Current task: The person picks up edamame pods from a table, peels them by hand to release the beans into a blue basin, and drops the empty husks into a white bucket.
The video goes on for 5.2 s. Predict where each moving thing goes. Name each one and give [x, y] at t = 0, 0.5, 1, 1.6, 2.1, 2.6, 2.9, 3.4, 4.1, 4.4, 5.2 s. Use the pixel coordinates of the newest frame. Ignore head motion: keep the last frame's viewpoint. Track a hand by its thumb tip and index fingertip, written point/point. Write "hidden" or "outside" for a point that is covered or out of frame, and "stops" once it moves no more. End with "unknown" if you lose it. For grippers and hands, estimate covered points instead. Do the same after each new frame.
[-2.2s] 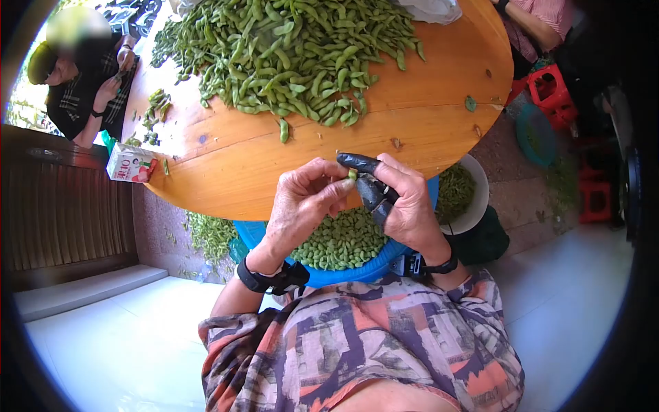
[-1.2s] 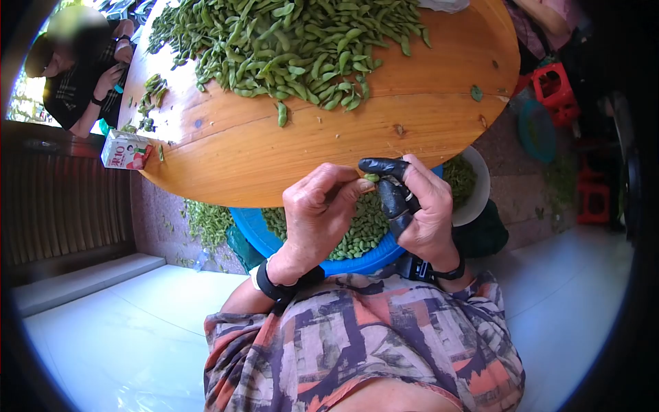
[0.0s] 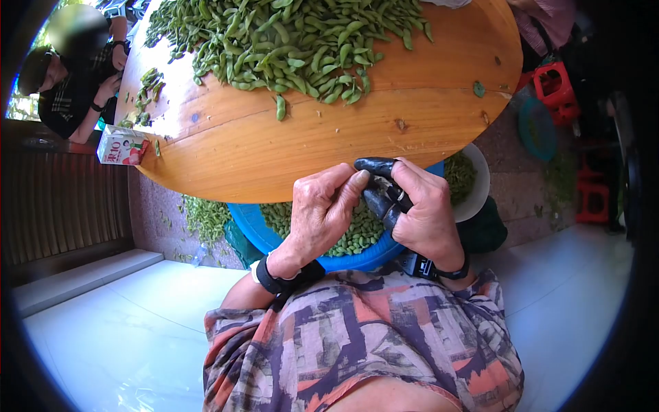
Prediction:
green edamame pod: hidden [374, 187] [371, 175] [378, 180] [375, 180] [366, 187] [373, 173] [350, 197] hidden hidden hidden
green edamame pod: [280, 107] [280, 107] [280, 107] [280, 107] [280, 107] [280, 107] [280, 107] [280, 107] [281, 101] [298, 129] [358, 180]
left hand: [365, 175]/[352, 198] [369, 195]/[364, 200] [363, 176]/[372, 179] [369, 187]/[354, 194] [365, 186]/[354, 193] [373, 191]/[364, 199] [358, 177]/[369, 196] [346, 203]/[356, 207] [276, 104]/[272, 100] [293, 134]/[291, 133] [345, 176]/[342, 164]
right hand: [386, 196]/[374, 167] [390, 185]/[369, 167] [381, 182]/[378, 150] [387, 183]/[377, 150] [386, 185]/[380, 157] [374, 188]/[368, 159] [385, 175]/[367, 145] [364, 200]/[352, 175] [521, 178]/[520, 149] [431, 165]/[405, 147] [386, 171]/[369, 184]

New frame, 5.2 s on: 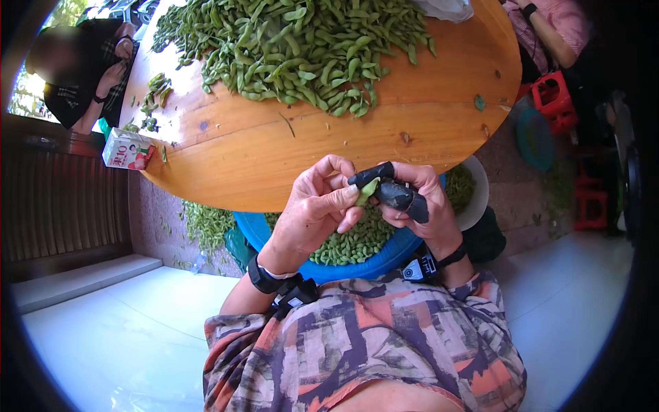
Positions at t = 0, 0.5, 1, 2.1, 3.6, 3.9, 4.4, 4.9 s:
green edamame pod: [367, 192] [369, 182] [363, 194] [466, 201] hidden hidden hidden hidden
left hand: [354, 187]/[350, 175] [365, 192]/[349, 175] [351, 185]/[349, 203] [356, 215]/[364, 212] [356, 171]/[361, 178] [358, 183]/[366, 187] [365, 188]/[365, 200] [358, 182]/[371, 180]
right hand: [393, 183]/[376, 195] [384, 198]/[374, 191] [385, 215]/[375, 203] [482, 209]/[475, 187] [388, 173]/[366, 163] [393, 178]/[369, 167] [388, 186]/[370, 176] [384, 200]/[381, 175]

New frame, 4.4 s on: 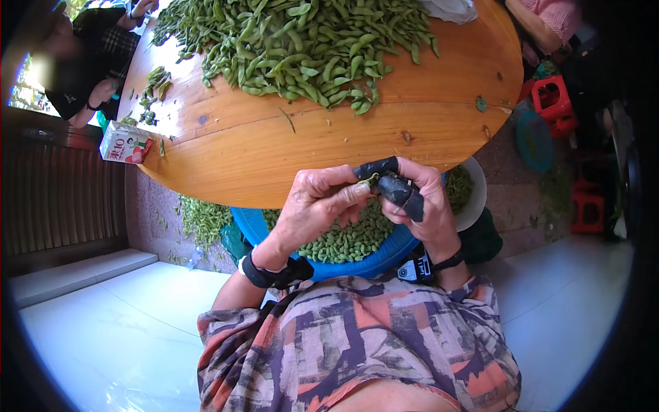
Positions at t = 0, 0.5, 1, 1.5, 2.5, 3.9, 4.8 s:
green edamame pod: [369, 182] [362, 177] [366, 177] [492, 168] hidden hidden hidden
green edamame pod: [362, 108] [362, 108] [362, 108] [362, 108] [369, 170] [427, 210] hidden
left hand: [365, 186]/[365, 198] [359, 180]/[372, 179] [362, 175]/[370, 168] [360, 148]/[368, 141] [366, 179]/[352, 163] [368, 234]/[376, 231] [359, 150]/[357, 143]
right hand: [389, 185]/[371, 174] [385, 199]/[382, 174] [387, 187]/[380, 166] [511, 187]/[506, 164] [382, 186]/[368, 167] [443, 216]/[440, 198] [407, 173]/[387, 156]

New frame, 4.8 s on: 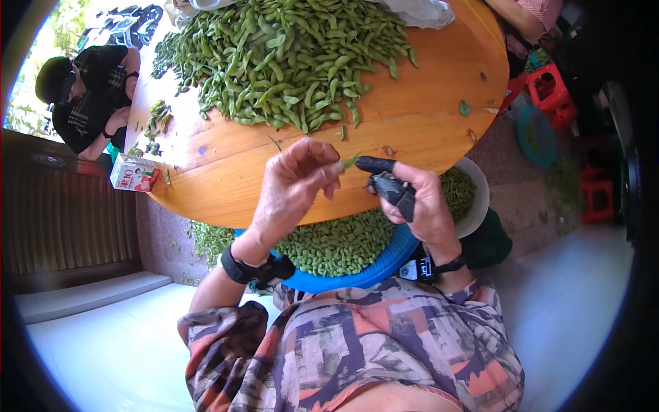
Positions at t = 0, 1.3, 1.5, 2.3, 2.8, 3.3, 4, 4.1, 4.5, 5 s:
green edamame pod: [348, 162] [354, 197] [351, 203] hidden hidden hidden hidden hidden hidden hidden
green edamame pod: hidden hidden hidden hidden [371, 100] [365, 162] [364, 181] [362, 177] [356, 177] [351, 178]
left hand: [339, 168]/[337, 162] [342, 205]/[351, 184] [339, 200]/[352, 198] [345, 137]/[358, 132] [367, 113]/[370, 108] [352, 172]/[348, 174] [365, 197]/[357, 190] [358, 189]/[351, 183] [350, 182]/[351, 200] [352, 184]/[350, 188]
right hand: [387, 185]/[367, 171] [378, 215]/[364, 199] [375, 218]/[365, 210] [511, 198]/[502, 174] [453, 181]/[440, 158] [382, 174]/[362, 163] [379, 191]/[365, 178] [373, 189]/[360, 178] [368, 192]/[357, 181] [362, 194]/[358, 173]

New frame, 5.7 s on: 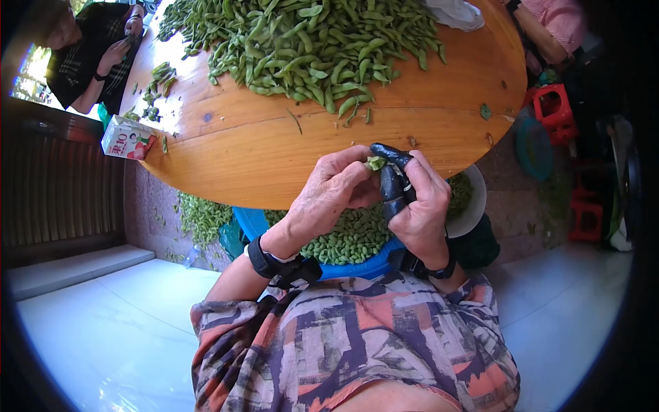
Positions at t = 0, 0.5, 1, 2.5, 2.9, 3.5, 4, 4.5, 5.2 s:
green edamame pod: [347, 105] [347, 105] [347, 105] [347, 105] [358, 96] [382, 139] [394, 158] [381, 157] [369, 146]
left hand: [369, 164]/[386, 170] [369, 176]/[389, 173] [361, 246]/[373, 240] [325, 107]/[340, 99] [343, 102]/[343, 93] [370, 148]/[368, 156] [374, 152]/[371, 167] [380, 170]/[376, 146] [369, 159]/[381, 148]
right hand: [392, 178]/[390, 155] [402, 170]/[391, 150] [391, 175]/[386, 156] [428, 156]/[421, 134] [438, 138]/[434, 119] [406, 152]/[384, 135] [424, 146]/[395, 154] [405, 178]/[395, 164] [377, 177]/[384, 158]

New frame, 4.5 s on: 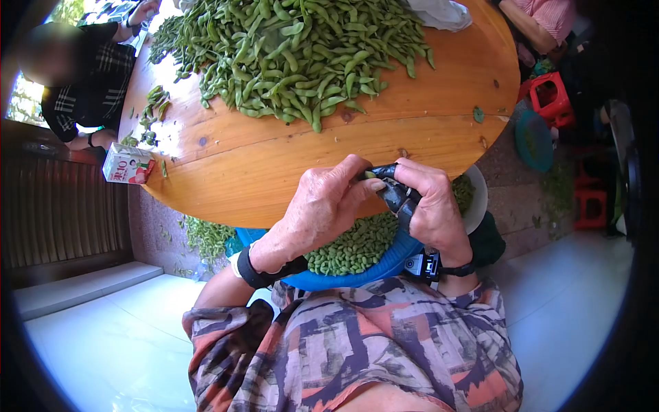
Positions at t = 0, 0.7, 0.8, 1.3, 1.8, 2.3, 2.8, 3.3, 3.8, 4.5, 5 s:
green edamame pod: [370, 175] [358, 164] [362, 161] [370, 161] [366, 166] hidden hidden hidden hidden hidden hidden
green edamame pod: [316, 118] [316, 118] [316, 118] [316, 118] [316, 118] [313, 121] [309, 124] [358, 162] [368, 180] [363, 180] [354, 171]
left hand: [370, 187]/[365, 163] [359, 177]/[372, 164] [367, 183]/[368, 172] [362, 161]/[377, 166] [359, 173]/[377, 170] [319, 125]/[314, 119] [299, 131]/[302, 115] [347, 169]/[353, 171] [348, 176]/[354, 184] [361, 181]/[358, 187] [356, 177]/[370, 178]
right hand: [396, 194]/[384, 181] [368, 194]/[372, 176] [371, 189]/[376, 172] [392, 177]/[386, 163] [383, 172]/[382, 157] [516, 189]/[517, 169] [408, 180]/[395, 157] [379, 178]/[357, 154] [392, 184]/[372, 174] [380, 192]/[375, 190] [374, 202]/[374, 183]

